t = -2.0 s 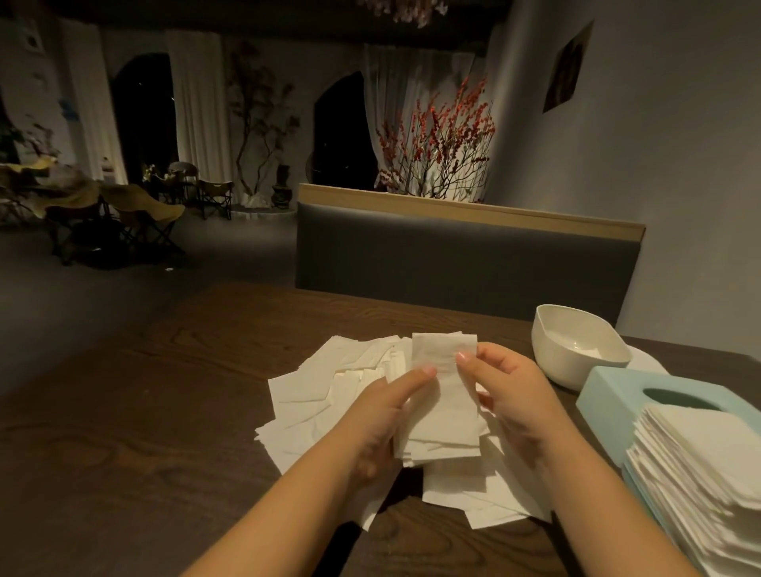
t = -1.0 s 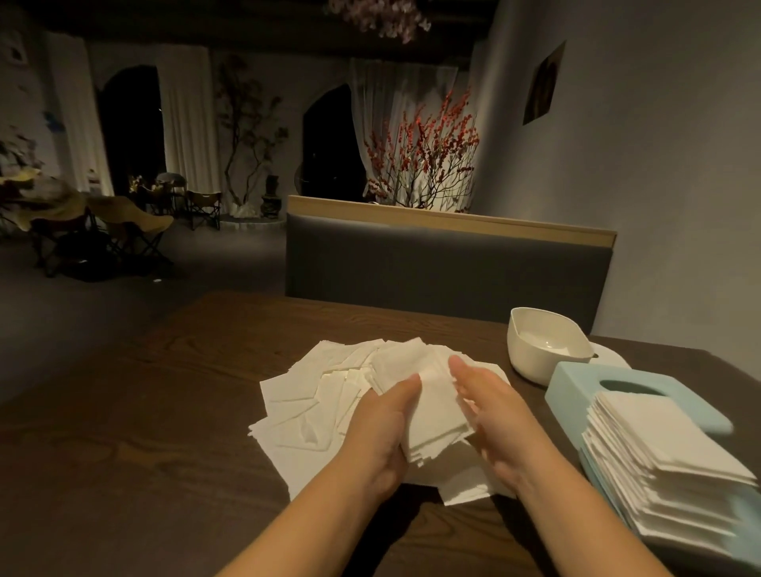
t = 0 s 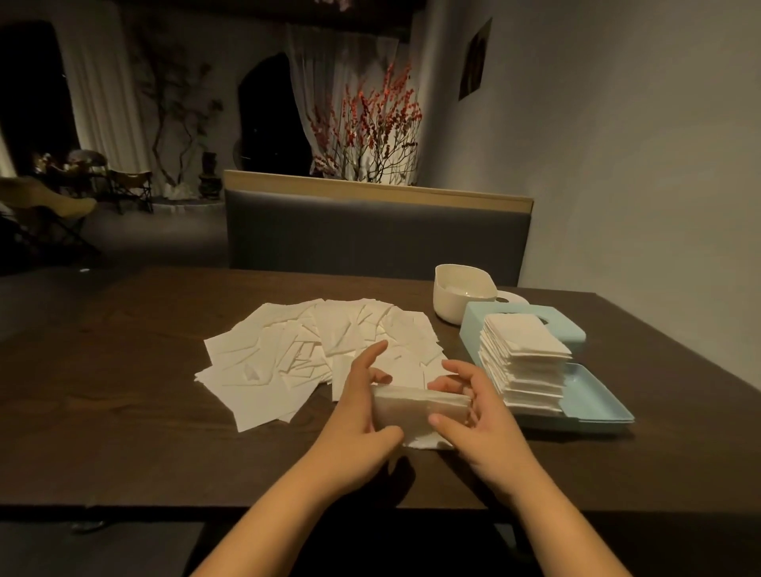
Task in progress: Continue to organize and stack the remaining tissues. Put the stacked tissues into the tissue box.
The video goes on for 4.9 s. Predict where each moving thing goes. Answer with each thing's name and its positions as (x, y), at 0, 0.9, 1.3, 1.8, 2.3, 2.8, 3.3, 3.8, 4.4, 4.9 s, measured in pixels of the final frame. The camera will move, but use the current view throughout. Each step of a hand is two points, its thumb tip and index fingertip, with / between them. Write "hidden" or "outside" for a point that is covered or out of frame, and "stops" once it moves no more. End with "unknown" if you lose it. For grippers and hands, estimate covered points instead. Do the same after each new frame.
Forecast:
stack of white tissues: (421, 415) (419, 402) (421, 408) (531, 393) (594, 364) (584, 399) (584, 399) hidden hidden hidden
left hand: (399, 424)/(397, 342) (401, 417)/(402, 342) (407, 411)/(401, 356) (494, 352)/(490, 325) (469, 324)/(470, 319) (460, 317)/(464, 314) (407, 297)/(414, 306) (306, 295)/(309, 298) (302, 302)/(309, 305) (305, 302)/(310, 305)
right hand: (428, 417)/(438, 364) (433, 402)/(431, 358) (435, 401)/(431, 363) (506, 361)/(502, 351) (594, 359)/(592, 353) (609, 347)/(600, 341) (410, 302)/(407, 302) (383, 333)/(363, 300) (351, 328)/(337, 303) (366, 323)/(354, 305)

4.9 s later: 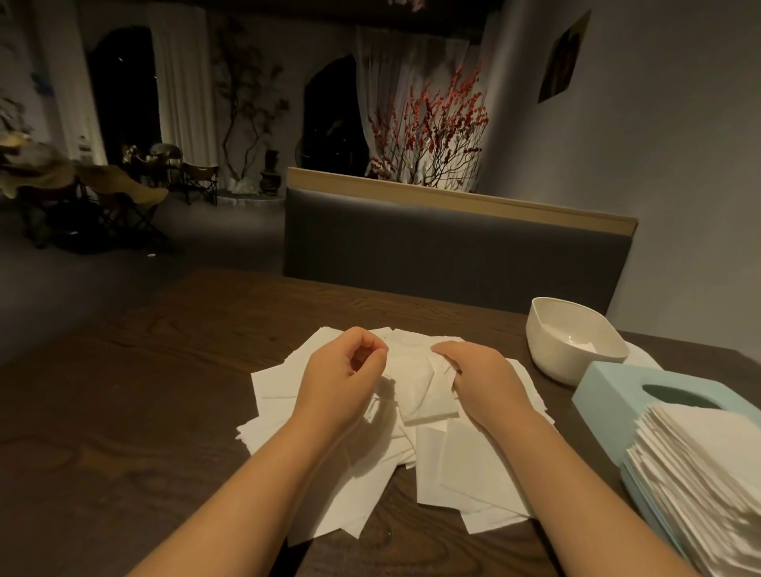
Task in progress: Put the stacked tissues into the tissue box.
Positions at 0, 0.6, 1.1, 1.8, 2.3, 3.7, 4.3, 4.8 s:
stack of white tissues: (426, 383) (421, 389) (433, 386) (415, 396) (414, 390) (424, 364) (426, 357) (412, 386)
left hand: (381, 346)/(389, 351) (377, 349)/(387, 355) (380, 323)/(412, 349) (382, 331)/(398, 338) (387, 346)/(399, 347) (391, 342)/(419, 361) (380, 348)/(402, 353) (401, 333)/(420, 361)
right hand: (451, 374)/(435, 346) (421, 369)/(400, 355) (435, 401)/(425, 371) (420, 393)/(411, 381) (424, 384)/(417, 362) (443, 343)/(442, 314) (483, 315)/(478, 300) (416, 364)/(412, 368)

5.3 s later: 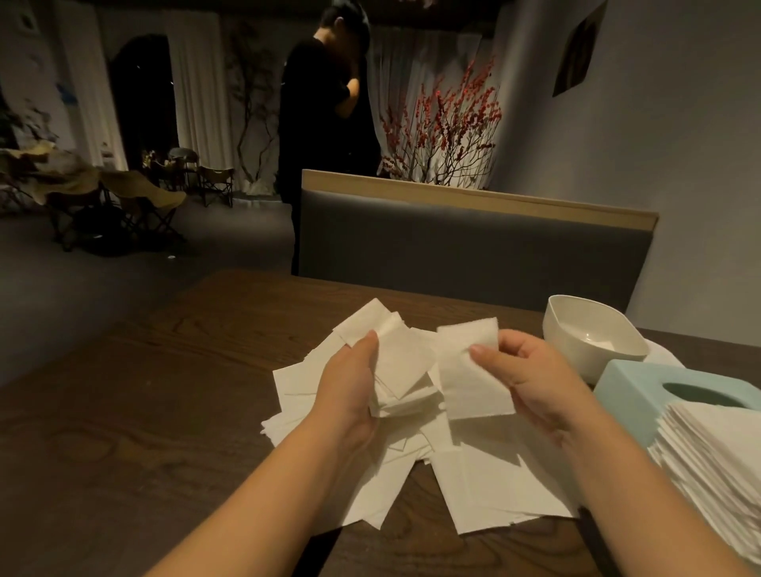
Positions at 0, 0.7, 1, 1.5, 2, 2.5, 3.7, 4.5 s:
stack of white tissues: (422, 366) (425, 378) (451, 381) (569, 556) (570, 547) (579, 549) (576, 552) (477, 410)
left hand: (380, 333)/(391, 336) (412, 349)/(419, 346) (440, 358)/(449, 359) (561, 563)/(541, 448) (523, 529)/(546, 455) (540, 535)/(535, 439) (567, 533)/(534, 466) (469, 364)/(478, 343)
right hand: (466, 347)/(461, 343) (441, 345)/(449, 335) (470, 406)/(462, 393) (576, 553)/(581, 501) (596, 551)/(587, 498) (601, 544)/(601, 492) (588, 558)/(584, 536) (518, 388)/(532, 382)

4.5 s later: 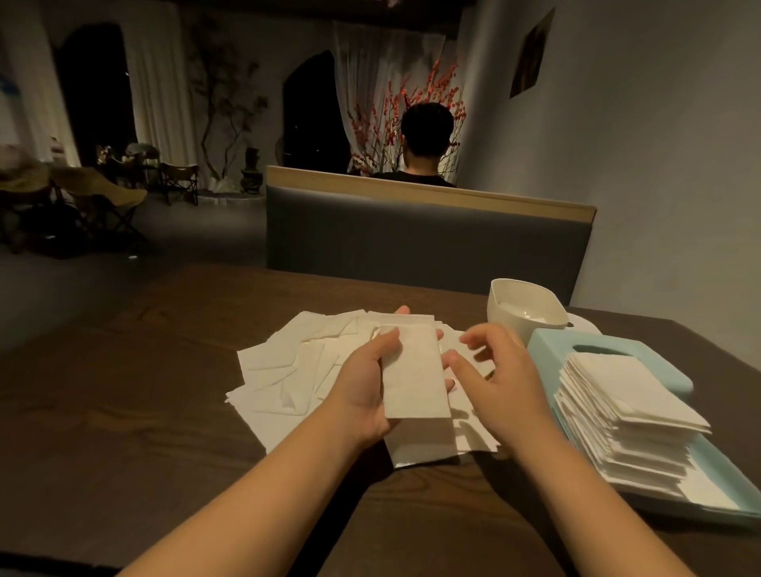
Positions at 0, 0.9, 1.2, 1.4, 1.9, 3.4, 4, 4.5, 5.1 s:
stack of white tissues: (414, 368) (423, 407) (418, 418) (419, 419) (395, 385) (389, 381) (432, 401) (490, 484) outside
left hand: (406, 329)/(415, 313) (415, 342)/(441, 356) (414, 347)/(440, 354) (435, 361)/(443, 356) (379, 351)/(405, 343) (375, 342)/(400, 344) (410, 362)/(414, 332) (459, 465)/(462, 414) (610, 520)/(619, 485)
right hand: (445, 346)/(455, 340) (441, 351)/(444, 346) (436, 357)/(434, 359) (438, 355)/(436, 355) (405, 430)/(409, 416) (405, 411)/(402, 406) (439, 419)/(430, 408) (512, 477)/(508, 452) (622, 552)/(620, 553)

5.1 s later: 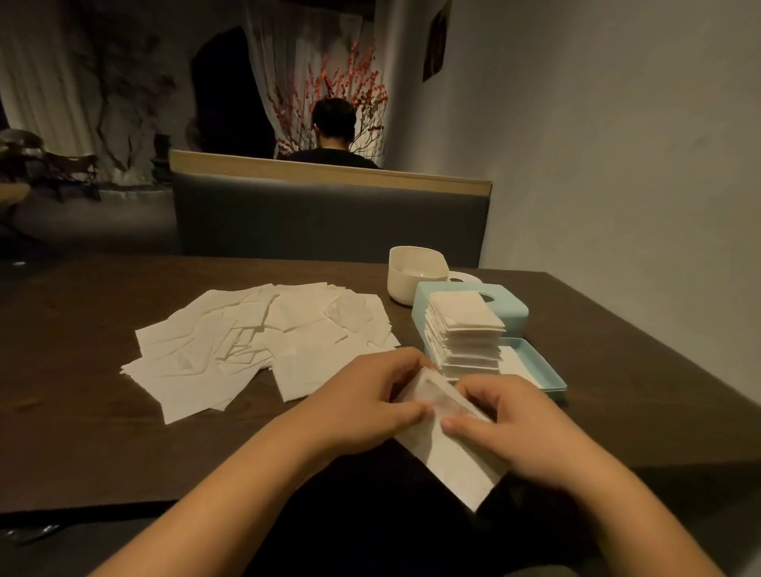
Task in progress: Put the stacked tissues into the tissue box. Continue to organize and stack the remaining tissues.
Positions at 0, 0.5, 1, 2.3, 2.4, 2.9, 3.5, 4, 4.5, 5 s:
stack of white tissues: (449, 440) (534, 343) (524, 366) hidden hidden hidden hidden hidden hidden hidden
bunch of loose white tissues: hidden hidden hidden (240, 346) (240, 346) (231, 347) (204, 358) (278, 324) (302, 340) (295, 313)
left hand: (433, 399)/(442, 375) (407, 314)/(422, 324) (404, 301)/(415, 310) (186, 292)/(195, 291) (185, 292)/(195, 291) (175, 286)/(186, 285) (151, 279)/(167, 276) (243, 280)/(268, 291) (302, 284)/(305, 288) (241, 281)/(244, 270)
right hand: (438, 417)/(437, 418) (535, 336)/(534, 330) (545, 303)/(539, 292) (258, 338)/(240, 323) (259, 350)/(230, 322) (234, 329)/(211, 314) (211, 324)/(186, 322) (287, 321)/(292, 307) (308, 337)/(298, 329) (313, 300)/(309, 282)

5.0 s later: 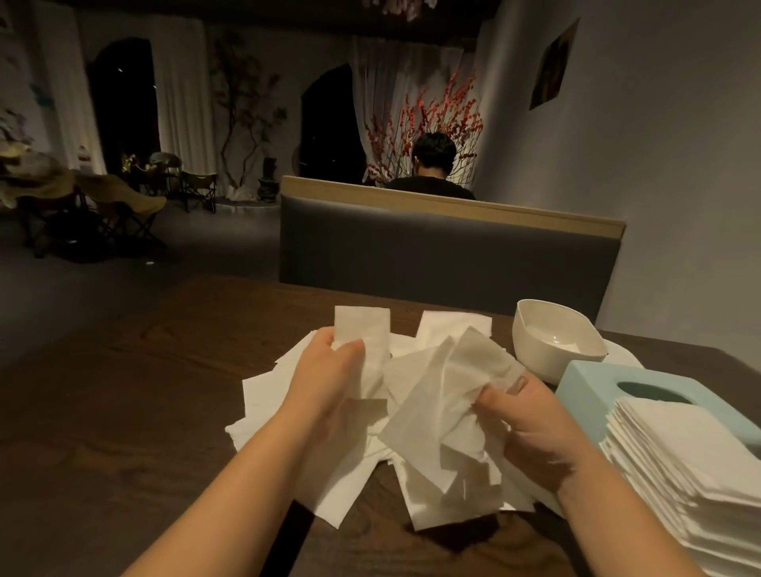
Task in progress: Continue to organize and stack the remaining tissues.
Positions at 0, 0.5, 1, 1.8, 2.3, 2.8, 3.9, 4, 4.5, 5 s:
bunch of loose white tissues: (430, 399) (431, 422) (424, 417) (438, 456) (429, 429) (425, 416) (413, 386) (417, 392) (431, 379) (415, 392)
left hand: (364, 342)/(367, 327) (409, 361)/(419, 369) (391, 359)/(400, 357) (398, 397)/(407, 408) (403, 392)/(407, 409) (409, 391)/(418, 400) (378, 352)/(391, 357) (385, 355)/(396, 358) (408, 364)/(419, 362) (389, 354)/(399, 348)
right hand: (461, 389)/(451, 359) (437, 401)/(435, 379) (436, 409)/(435, 378) (449, 446)/(433, 425) (448, 408)/(445, 383) (436, 394)/(444, 374) (432, 387)/(434, 384) (423, 401)/(421, 392) (443, 370)/(439, 350) (467, 409)/(449, 376)

